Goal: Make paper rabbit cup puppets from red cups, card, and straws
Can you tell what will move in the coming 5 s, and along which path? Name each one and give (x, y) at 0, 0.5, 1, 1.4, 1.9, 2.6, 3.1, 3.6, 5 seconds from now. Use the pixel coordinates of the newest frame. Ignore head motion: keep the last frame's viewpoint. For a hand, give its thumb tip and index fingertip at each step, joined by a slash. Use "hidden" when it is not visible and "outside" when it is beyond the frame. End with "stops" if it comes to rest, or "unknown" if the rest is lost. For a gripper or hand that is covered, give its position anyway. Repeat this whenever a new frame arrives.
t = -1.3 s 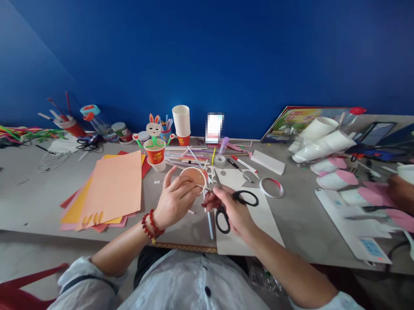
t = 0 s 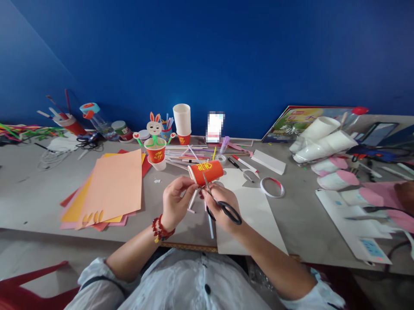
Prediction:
red paper cup: (206, 172) (206, 169) (205, 171) (203, 193) (195, 207) (199, 197) (202, 190) (191, 203) (189, 187)
black-handled scissors: (219, 203) (216, 202) (221, 199) (225, 199) (226, 209) (222, 196) (225, 195) (229, 203) (233, 214)
left hand: (196, 185)/(196, 186) (194, 185)/(193, 186) (200, 188)/(198, 182) (196, 184)/(203, 180) (199, 188)/(207, 190) (197, 191)/(206, 189) (193, 187)/(199, 181) (199, 181)/(204, 182) (194, 189)/(194, 176)
right hand: (204, 191)/(205, 200) (204, 189)/(201, 198) (208, 187)/(205, 194) (209, 189)/(219, 202) (209, 199)/(215, 205) (209, 188)/(207, 199) (212, 181)/(209, 192) (213, 197)/(220, 207) (214, 200)/(213, 206)

